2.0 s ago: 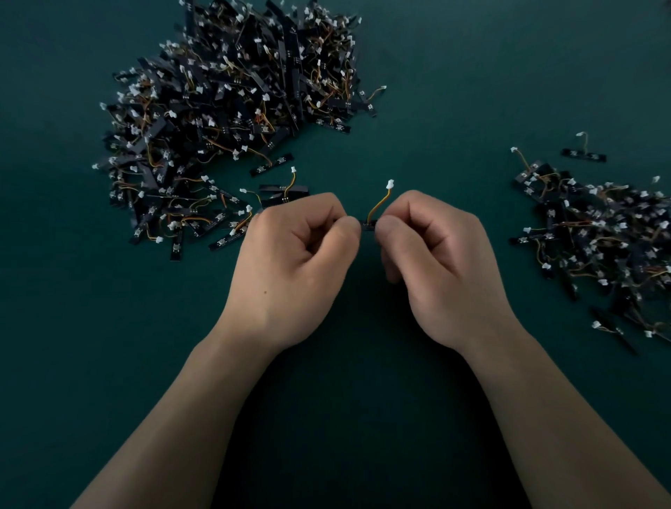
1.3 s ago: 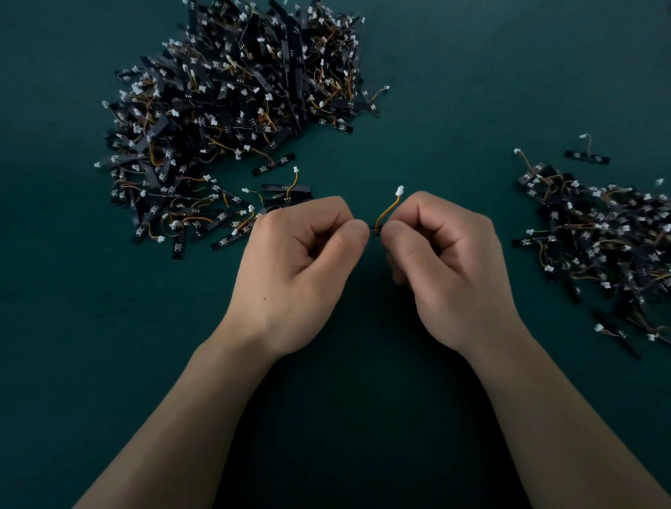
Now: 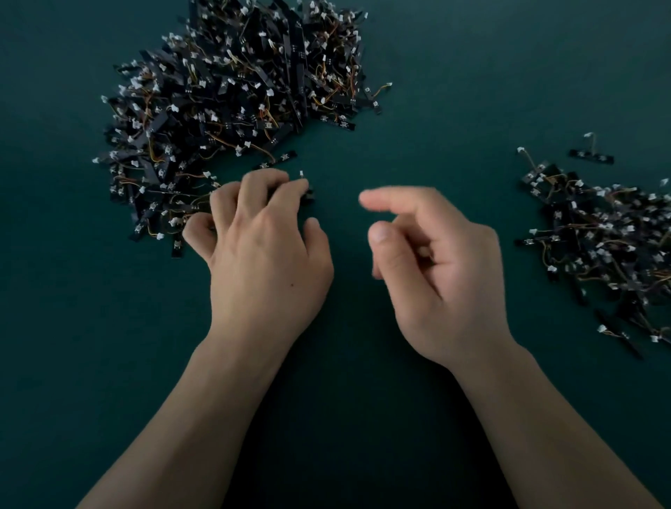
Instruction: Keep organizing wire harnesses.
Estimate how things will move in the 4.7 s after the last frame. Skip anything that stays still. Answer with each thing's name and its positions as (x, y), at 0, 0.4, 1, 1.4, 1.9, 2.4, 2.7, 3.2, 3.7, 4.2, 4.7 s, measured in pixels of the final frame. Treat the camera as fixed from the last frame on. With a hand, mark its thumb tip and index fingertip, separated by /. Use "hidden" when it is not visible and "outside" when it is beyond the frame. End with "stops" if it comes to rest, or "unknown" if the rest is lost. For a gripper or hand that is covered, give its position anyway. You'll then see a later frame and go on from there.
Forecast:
black strip wire harness: (307, 192) (333, 197) (372, 201) (402, 190) (371, 213) (370, 220) (374, 222) (371, 224) (615, 160) (577, 318) (577, 318)
black strip wire harness: hidden (297, 218) (310, 237) (321, 251) (321, 251) (321, 251) (321, 251) (321, 251) (321, 251) (344, 224) (391, 225)
left hand: (306, 219)/(301, 184) (323, 197)/(328, 184) (350, 197)/(351, 195) (297, 199)/(321, 184) (340, 205)/(346, 235) (346, 213)/(352, 242) (347, 214)/(351, 245) (341, 213)/(347, 242) (297, 201)/(314, 181) (337, 220)/(344, 210) (389, 216)/(366, 206)
right hand: (387, 219)/(369, 197) (384, 217)/(373, 195) (401, 200)/(378, 191) (440, 178)/(412, 194) (395, 203)/(376, 242) (389, 216)/(390, 261) (393, 217)/(395, 262) (390, 221)/(392, 273) (468, 185)/(427, 166) (382, 221)/(368, 206) (419, 189)/(420, 253)

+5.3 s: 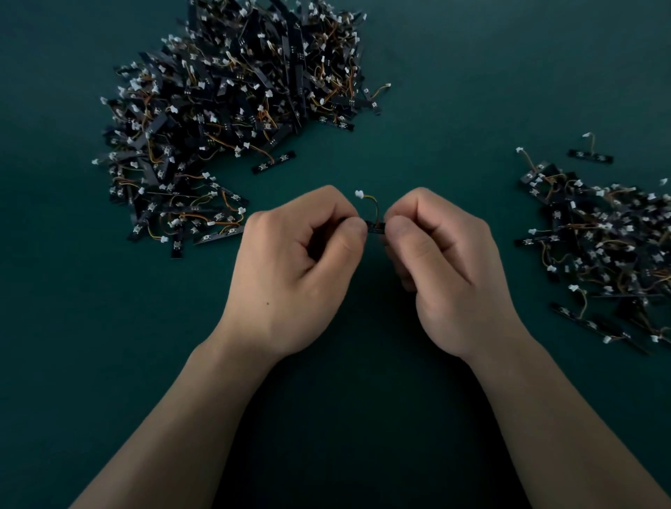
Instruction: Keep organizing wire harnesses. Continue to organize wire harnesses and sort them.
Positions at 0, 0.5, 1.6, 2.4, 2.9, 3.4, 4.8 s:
black strip wire harness: hidden hidden hidden hidden (339, 202) (358, 217) (370, 213)
left hand: (348, 222)/(344, 251) (345, 222)/(336, 252) (336, 225)/(335, 252) (312, 202)/(331, 186) (285, 227)/(317, 173) (345, 229)/(353, 220) (330, 192)/(340, 189)
right hand: (396, 215)/(394, 248) (389, 218)/(384, 243) (381, 224)/(385, 248) (382, 216)/(380, 180) (373, 224)/(379, 182) (374, 242)/(367, 202) (373, 220)/(366, 219)

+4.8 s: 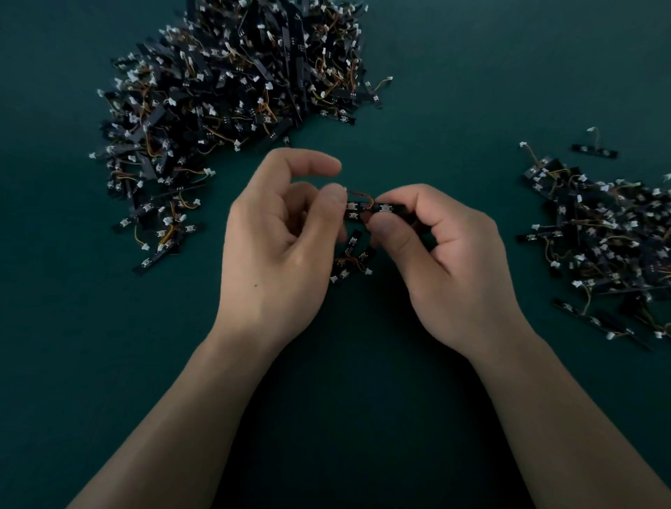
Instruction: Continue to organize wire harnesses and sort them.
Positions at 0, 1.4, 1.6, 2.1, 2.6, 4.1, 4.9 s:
black strip wire harness: hidden hidden hidden hidden hidden (340, 191) (362, 195)
left hand: (331, 186)/(342, 183) (335, 192)/(342, 219) (335, 193)/(342, 220) (352, 203)/(347, 224) (348, 207)/(351, 223) (336, 191)/(347, 187) (320, 186)/(342, 235)
right hand: (375, 214)/(368, 214) (374, 217)/(364, 243) (371, 217)/(364, 244) (383, 209)/(377, 239) (388, 210)/(386, 244) (387, 205)/(373, 192) (393, 200)/(374, 210)

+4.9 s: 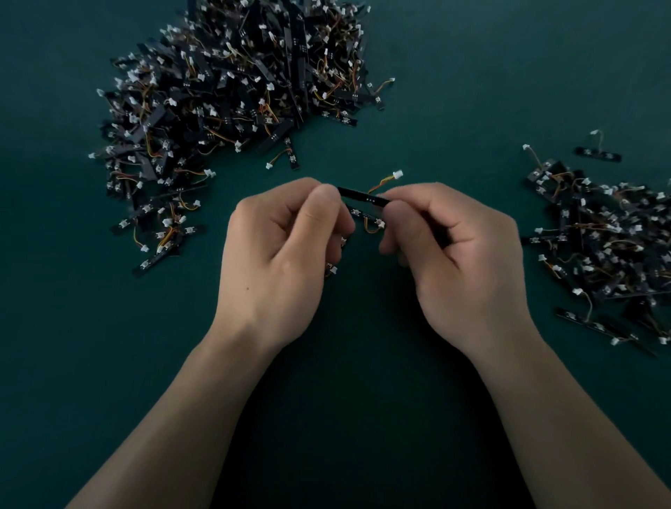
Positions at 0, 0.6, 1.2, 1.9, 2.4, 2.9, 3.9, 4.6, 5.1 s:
black strip wire harness: (364, 197) (359, 208) (377, 219) (373, 223) (369, 215) (515, 153) hidden hidden hidden
black strip wire harness: (342, 244) (342, 244) (342, 244) (342, 244) (342, 244) (342, 244) (358, 216) (386, 207) (382, 223)
left hand: (322, 188)/(344, 238) (321, 202)/(330, 246) (357, 213)/(333, 264) (348, 206)/(347, 230) (350, 202)/(349, 216) (352, 228)/(340, 212) (347, 196)/(349, 186) (359, 202)/(382, 191) (350, 205)/(379, 201)
right hand: (396, 203)/(376, 213) (382, 214)/(374, 195) (391, 221)/(382, 228) (385, 225)/(377, 232) (380, 221)/(376, 230) (438, 193)/(427, 200) (356, 240)/(362, 246) (421, 190)/(411, 236) (403, 212)/(412, 265)

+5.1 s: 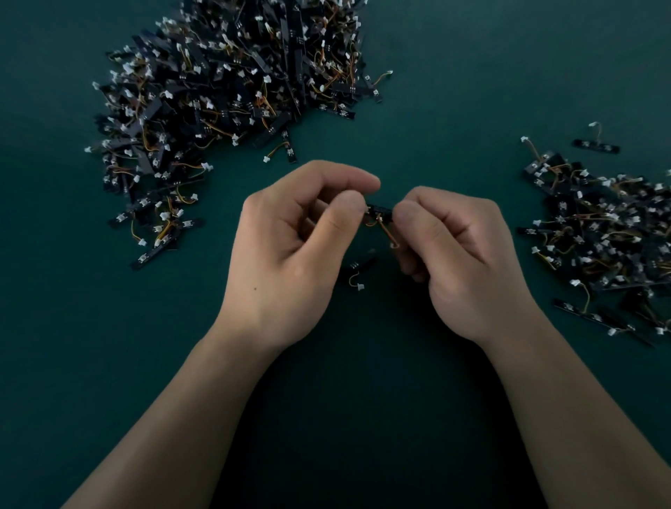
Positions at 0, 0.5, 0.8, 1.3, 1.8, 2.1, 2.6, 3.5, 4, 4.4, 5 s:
black strip wire harness: (356, 265) (356, 265) (356, 265) (356, 265) hidden hidden hidden (394, 207) (384, 195) (377, 211) (381, 212)
left hand: (348, 196)/(377, 192) (360, 205)/(352, 247) (361, 205)/(359, 238) (363, 205)/(364, 235) (363, 211)/(360, 244) (359, 208)/(370, 223) (374, 262)/(378, 258) (391, 219)/(362, 189) (347, 188)/(354, 206) (350, 204)/(351, 241) (358, 204)/(359, 238)
right hand: (401, 204)/(411, 257) (406, 205)/(419, 255) (404, 207)/(412, 251) (402, 207)/(412, 252) (405, 216)/(416, 256) (389, 232)/(439, 277) (412, 192)/(394, 199) (422, 192)/(422, 246) (420, 187)/(398, 228) (398, 204)/(403, 252) (405, 204)/(414, 253)

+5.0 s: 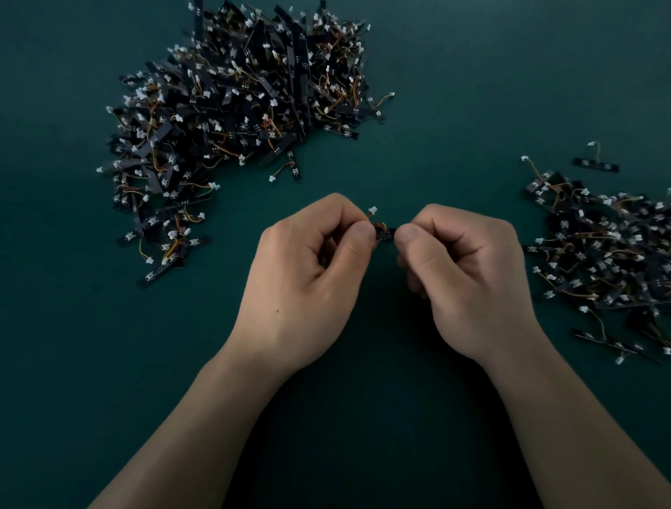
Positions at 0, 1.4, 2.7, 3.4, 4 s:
black strip wire harness: hidden (364, 229) (386, 231) (381, 231) (386, 237)
left hand: (362, 224)/(363, 258) (314, 192)/(342, 213) (340, 213)/(360, 224) (355, 222)/(355, 259) (365, 230)/(359, 263)
right hand: (408, 224)/(417, 271) (373, 246)/(376, 236) (417, 210)/(432, 261) (397, 222)/(402, 263) (400, 231)/(411, 269)

